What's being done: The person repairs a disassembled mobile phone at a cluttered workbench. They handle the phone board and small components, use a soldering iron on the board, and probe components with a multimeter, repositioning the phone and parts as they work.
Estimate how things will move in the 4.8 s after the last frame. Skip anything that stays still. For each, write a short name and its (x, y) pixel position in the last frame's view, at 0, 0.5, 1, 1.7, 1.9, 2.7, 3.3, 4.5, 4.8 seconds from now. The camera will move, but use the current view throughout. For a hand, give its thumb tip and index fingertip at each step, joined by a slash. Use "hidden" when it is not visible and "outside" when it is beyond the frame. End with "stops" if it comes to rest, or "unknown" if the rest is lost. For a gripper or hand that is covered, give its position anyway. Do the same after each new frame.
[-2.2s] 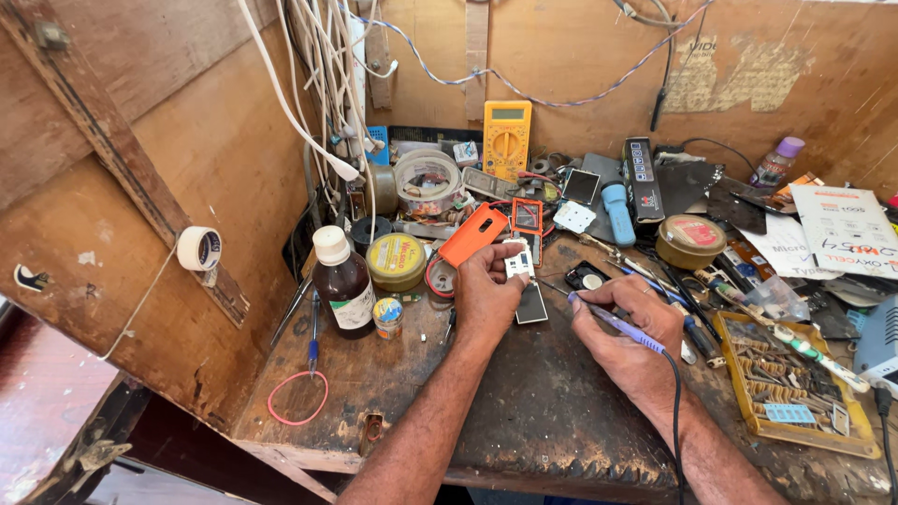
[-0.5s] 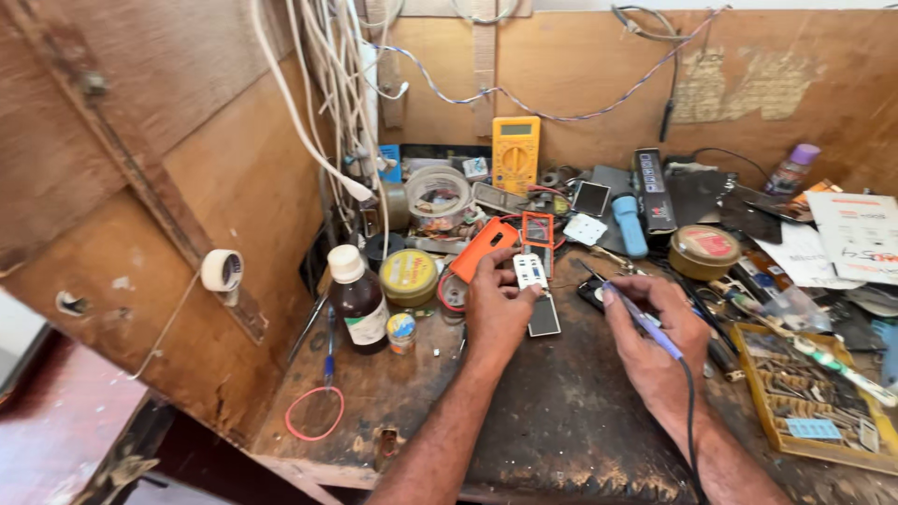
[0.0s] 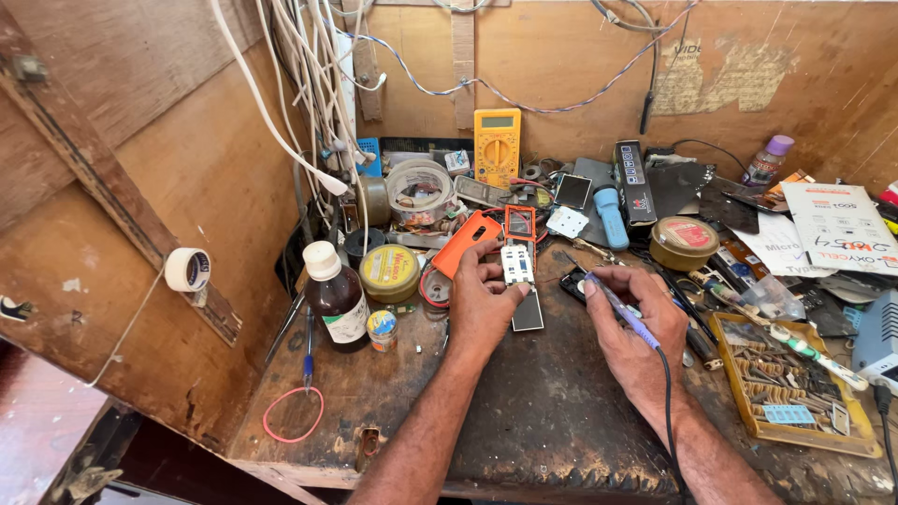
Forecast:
purple soldering iron: (624, 311) (630, 310) (634, 318) (620, 333) (616, 332) (615, 332) (614, 331) (576, 288) (581, 290)
right hand: (591, 289)/(601, 273) (594, 284)/(599, 262) (603, 282)/(596, 258) (577, 312)/(582, 301) (572, 314)/(577, 303) (573, 313)/(577, 301) (572, 312)/(576, 302) (547, 290)/(542, 269) (548, 291)/(546, 268)

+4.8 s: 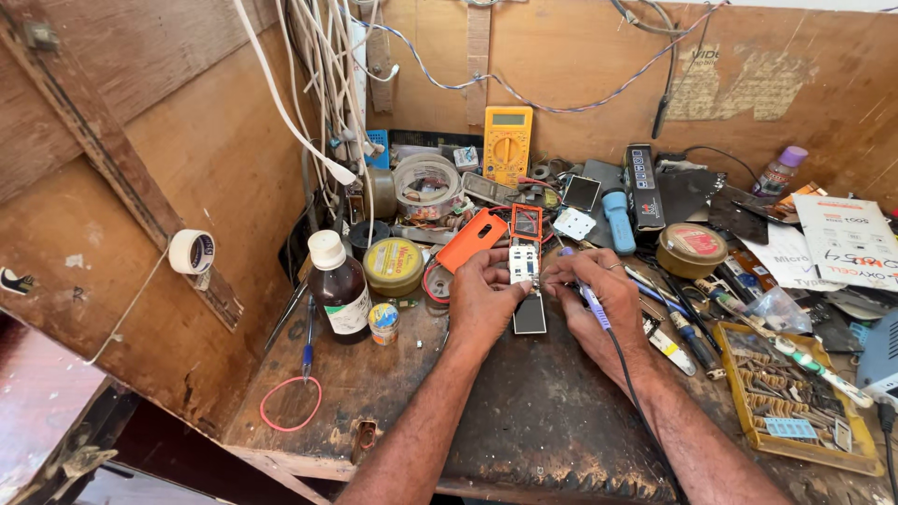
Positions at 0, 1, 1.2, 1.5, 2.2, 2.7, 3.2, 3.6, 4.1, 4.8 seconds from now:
purple soldering iron: (586, 292) (588, 290) (610, 290) (622, 291) (620, 309) (623, 333) stops
right hand: (552, 292)/(552, 268) (556, 289)/(560, 266) (569, 276)/(579, 260) (586, 268)/(598, 256) (587, 287)/(590, 267) (579, 314)/(585, 301) (575, 315)/(579, 300) stops

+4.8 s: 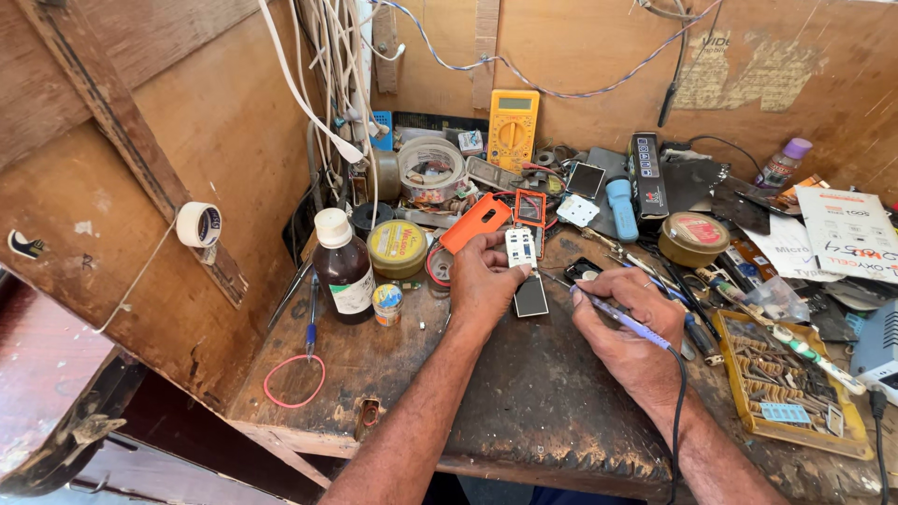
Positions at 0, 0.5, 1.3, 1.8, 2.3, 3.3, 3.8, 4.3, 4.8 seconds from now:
purple soldering iron: (623, 318) (622, 318) (631, 302) (625, 292) (610, 292) (618, 286) (654, 283) (661, 285) (651, 292)
phone circuit board with screen: (525, 271) (526, 272) (527, 271) (534, 272) (539, 274) (541, 280) (571, 223) (564, 313) (548, 314)
left hand: (525, 269)/(507, 238) (526, 269)/(508, 237) (533, 273)/(513, 237) (539, 280)/(521, 228) (542, 283)/(525, 230) (546, 283)/(527, 234) (554, 240)/(567, 190) (531, 311)/(582, 271) (509, 311)/(545, 255)
right hand: (578, 299)/(582, 286) (579, 299)/(583, 287) (598, 270)/(597, 249) (590, 271)/(592, 248) (578, 281)/(577, 257) (581, 273)/(590, 249) (623, 253)/(636, 236) (631, 250)/(645, 238) (621, 255)/(619, 239)

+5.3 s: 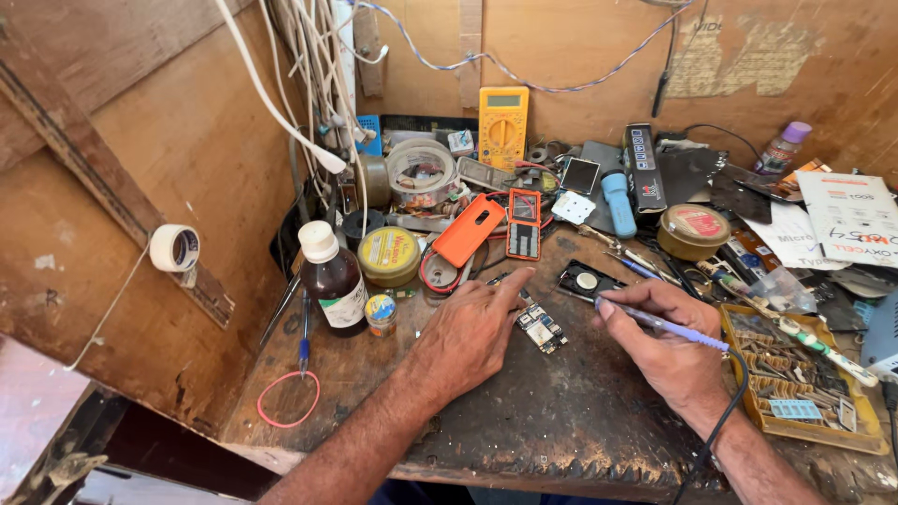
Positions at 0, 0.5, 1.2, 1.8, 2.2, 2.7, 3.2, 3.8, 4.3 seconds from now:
purple soldering iron: (657, 323) (646, 325) (639, 325) (638, 326) (640, 325) (636, 325) (651, 326) (669, 311) (634, 296)
left hand: (512, 320)/(527, 268) (509, 324)/(529, 276) (511, 323)/(528, 278) (513, 322)/(527, 277) (511, 324)/(528, 278) (511, 324)/(528, 277) (513, 323)/(528, 277) (509, 316)/(524, 264) (511, 279)/(517, 234)
right hand: (605, 308)/(604, 297) (597, 318)/(595, 314) (594, 320)/(590, 316) (591, 319)/(590, 315) (592, 319)/(591, 314) (590, 320)/(589, 315) (599, 313)/(597, 309) (637, 274)/(639, 253) (594, 300)/(613, 265)

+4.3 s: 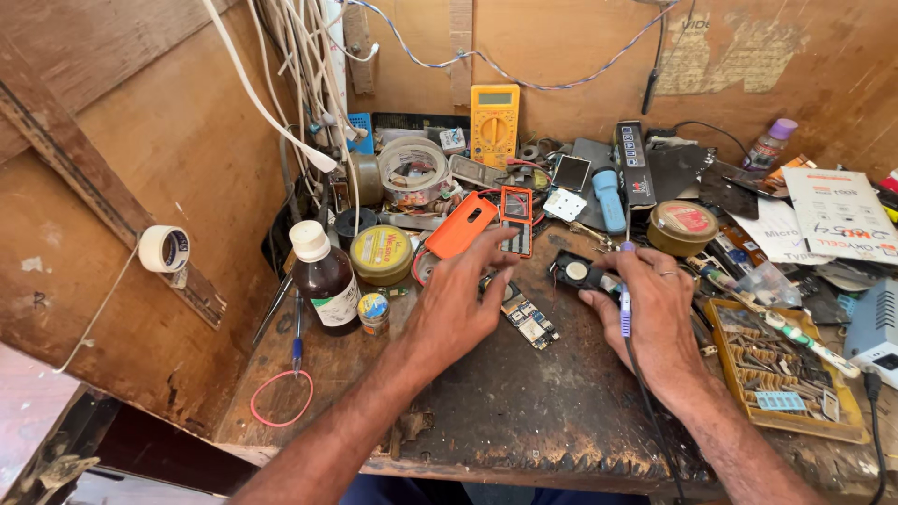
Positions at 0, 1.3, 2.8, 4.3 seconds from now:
purple soldering iron: (624, 292) (603, 286) (619, 284) (616, 292)
phone circuit board with screen: (523, 313) (523, 313) (523, 313) (571, 307)
black phone housing with round speaker: (589, 278) (550, 262) (511, 246) (527, 256)
left hand: (503, 277)/(508, 231) (542, 260)/(529, 246) (525, 267)/(507, 251) (547, 283)/(513, 252)
right hand: (585, 296)/(604, 261) (564, 284)/(561, 251) (583, 268)/(595, 255) (563, 286)/(580, 276)

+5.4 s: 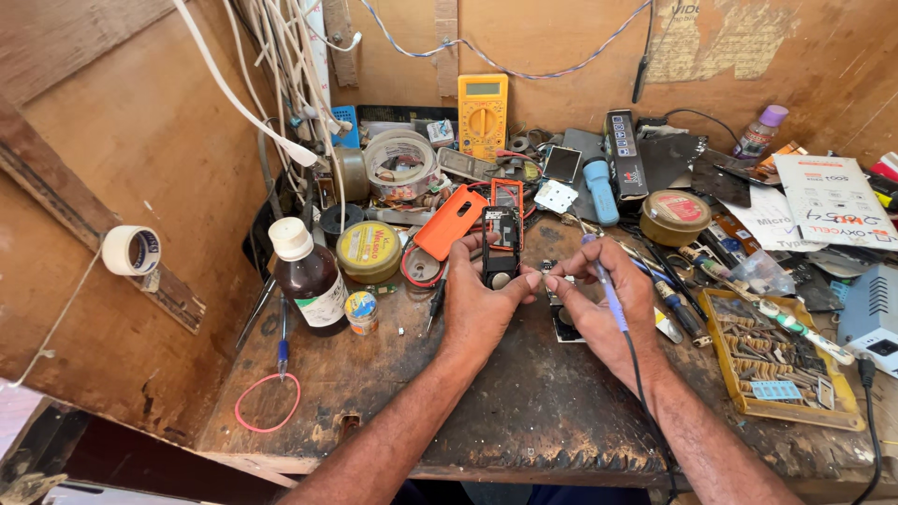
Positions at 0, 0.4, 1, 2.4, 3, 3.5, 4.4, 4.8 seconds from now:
purple soldering iron: (606, 285) (613, 283) (608, 300) (592, 318) (588, 321) (584, 329) (612, 304) (628, 291)
black phone housing with round speaker: (501, 247) (508, 251) (495, 242) (497, 242) (496, 242) (491, 243) (482, 243) (497, 244)
left hand: (534, 275)/(495, 240) (538, 280)/(498, 242) (502, 275)/(464, 237) (501, 276)/(469, 237) (501, 276)/(469, 237) (501, 274)/(467, 237) (513, 270)/(467, 238) (520, 278)/(480, 241)
right hand: (551, 282)/(574, 272) (554, 274)/(575, 264) (575, 279)/(578, 262) (555, 310)/(556, 290) (553, 311)/(555, 291) (548, 319)/(550, 301) (574, 281)/(580, 265) (589, 265)/(595, 248)

